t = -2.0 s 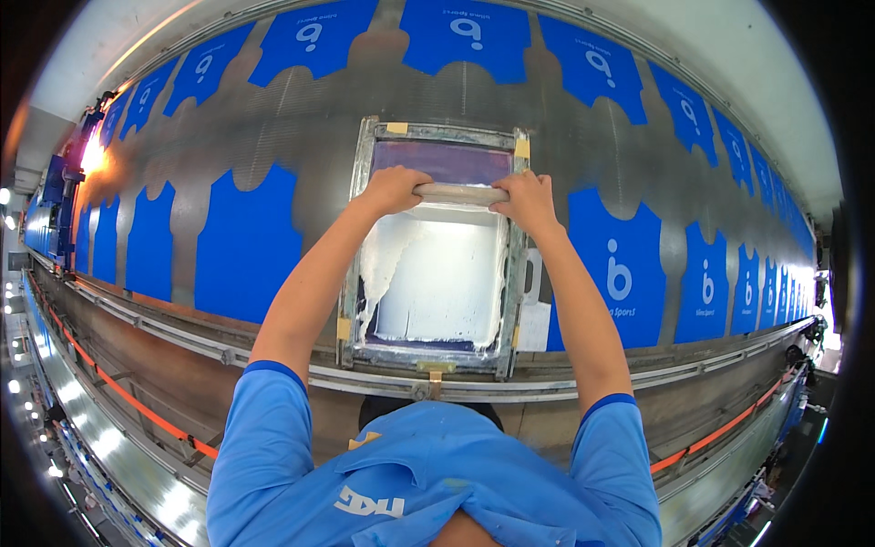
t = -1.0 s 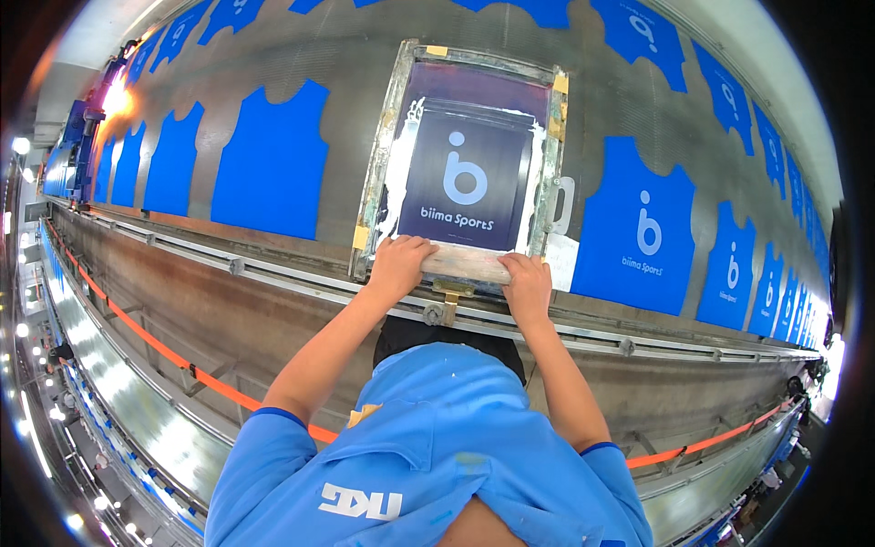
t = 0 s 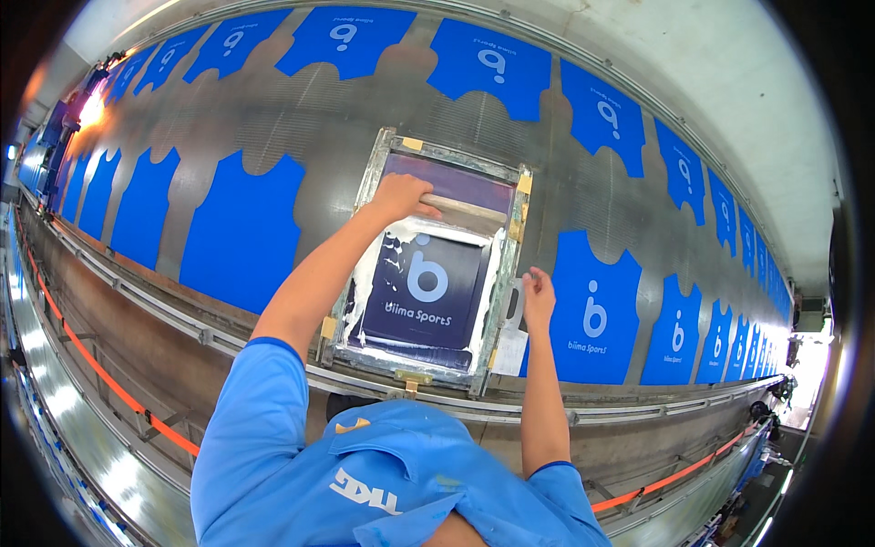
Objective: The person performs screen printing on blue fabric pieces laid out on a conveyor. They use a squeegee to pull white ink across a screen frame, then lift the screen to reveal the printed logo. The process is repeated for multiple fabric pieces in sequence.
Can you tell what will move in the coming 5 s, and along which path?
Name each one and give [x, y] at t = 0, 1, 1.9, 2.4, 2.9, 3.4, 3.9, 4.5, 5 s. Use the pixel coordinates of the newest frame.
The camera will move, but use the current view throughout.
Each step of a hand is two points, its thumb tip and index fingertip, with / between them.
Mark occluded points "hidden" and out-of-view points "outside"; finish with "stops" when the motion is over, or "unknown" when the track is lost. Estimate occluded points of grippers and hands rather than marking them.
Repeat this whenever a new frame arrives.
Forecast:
wooden squeegee: [454, 211] [425, 319] [435, 269] [446, 197] [424, 288] [419, 291] [439, 233] [447, 255] [447, 340]
metal screen printing frame: [432, 260] [412, 249] [432, 236] [425, 245] [425, 245] [425, 245] [425, 245] [441, 249] [454, 250]
left hand: [440, 218]/[418, 200] [382, 327]/[399, 306] [386, 279]/[405, 260] [405, 196]/[416, 188] [380, 286]/[395, 276] [398, 300]/[381, 284] [418, 246]/[397, 226] [405, 262]/[423, 247] [404, 342]/[420, 326]
right hand: [526, 272]/[530, 265] [526, 230]/[524, 226] [517, 253]/[516, 248] [480, 215]/[483, 202] [461, 299]/[460, 286] [441, 306]/[453, 295] [506, 262]/[514, 255] [515, 253]/[516, 248] [550, 242]/[545, 239]

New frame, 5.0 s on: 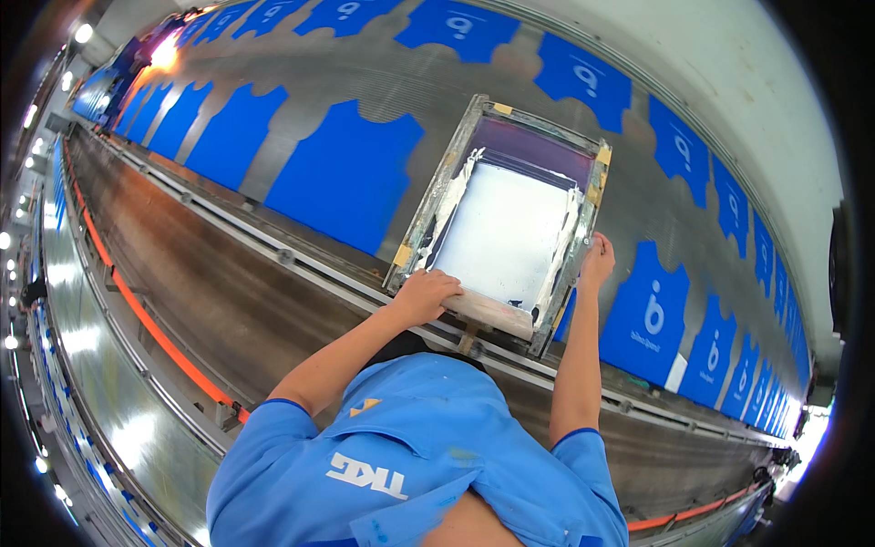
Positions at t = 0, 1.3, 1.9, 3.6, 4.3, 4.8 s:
wooden squeegee: [483, 309] [497, 163] [467, 252] [462, 300] [451, 325] [505, 182]
metal screen printing frame: [503, 223] [469, 211] [469, 211] [488, 209] [486, 231] [481, 193]
left hand: [439, 304]/[458, 290] [461, 157]/[471, 150] [421, 241]/[442, 233] [422, 302]/[450, 287] [401, 321]/[427, 306] [462, 178]/[474, 170]
right hand: [597, 235]/[593, 232] [525, 180]/[531, 167] [503, 273]/[503, 258] [586, 225]/[584, 222] [572, 257]/[569, 255] [552, 220]/[564, 205]

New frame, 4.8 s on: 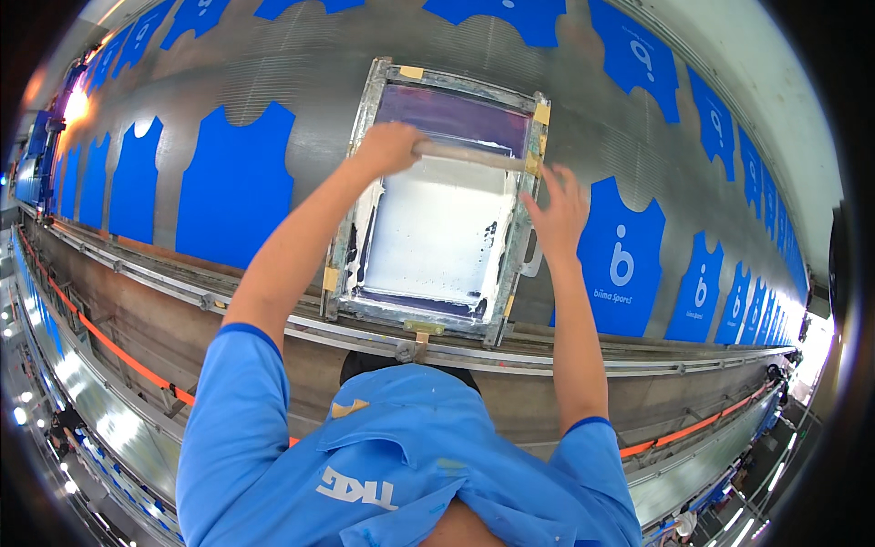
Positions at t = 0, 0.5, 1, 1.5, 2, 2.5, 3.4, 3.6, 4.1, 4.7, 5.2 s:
wooden squeegee: [468, 156] [463, 175] [433, 269] [442, 270] [446, 248] [437, 231] [447, 297] [430, 310] [419, 307] [455, 189] [459, 146]
metal screen printing frame: [442, 200] [442, 200] [442, 200] [442, 200] [442, 200] [442, 200] [439, 219] [423, 218] [432, 200] [442, 203] [442, 188]
left hand: [416, 160]/[429, 147] [415, 169]/[429, 161] [382, 266]/[403, 252] [388, 272]/[407, 257] [430, 256]/[412, 240] [429, 234]/[406, 216] [404, 297]/[423, 279] [394, 315]/[411, 298] [367, 310]/[394, 289] [396, 190]/[427, 169] [416, 148]/[427, 136]
right hand: [529, 193]/[540, 175] [499, 188]/[501, 176] [481, 280]/[475, 263] [460, 220]/[442, 208] [459, 260]/[477, 247] [472, 230]/[487, 223] [555, 199]/[553, 195] [557, 201]/[555, 196] [538, 205]/[535, 202] [537, 228]/[544, 218] [497, 168]/[498, 154]

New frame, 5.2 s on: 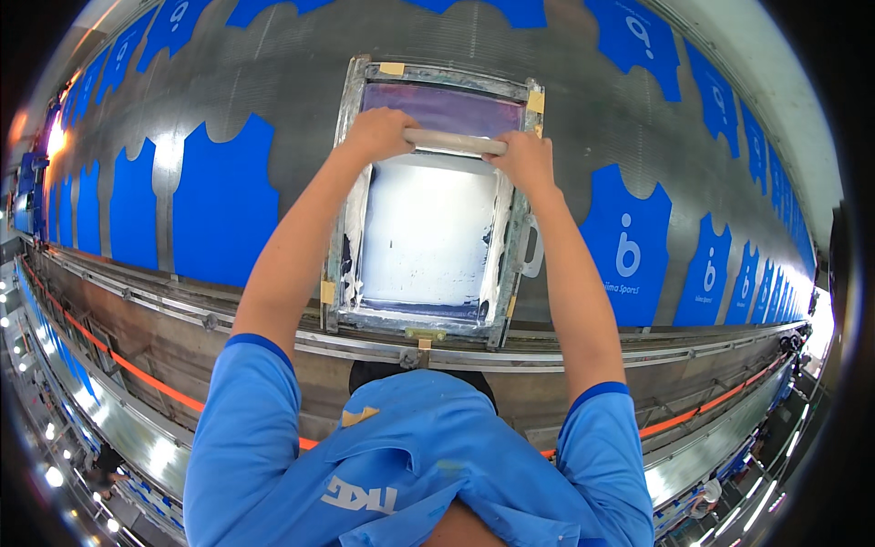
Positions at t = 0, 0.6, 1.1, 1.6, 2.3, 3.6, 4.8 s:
wooden squeegee: [454, 142] [429, 261] [451, 168] [475, 111] [527, 314] [473, 167] [459, 226]
metal screen printing frame: [432, 200] [432, 200] [432, 200] [463, 150] [563, 247] [460, 247] [460, 247]
left hand: [408, 147]/[420, 133] [380, 264]/[402, 248] [408, 177]/[420, 162] [445, 118]/[455, 104] [486, 317]/[507, 300] [421, 168]/[429, 154] [415, 227]/[426, 216]
right hand: [494, 163]/[496, 148] [475, 270]/[467, 253] [487, 184]/[493, 171] [547, 171]/[547, 168] [627, 233]/[624, 229] [515, 190]/[520, 169] [495, 240]/[500, 223]

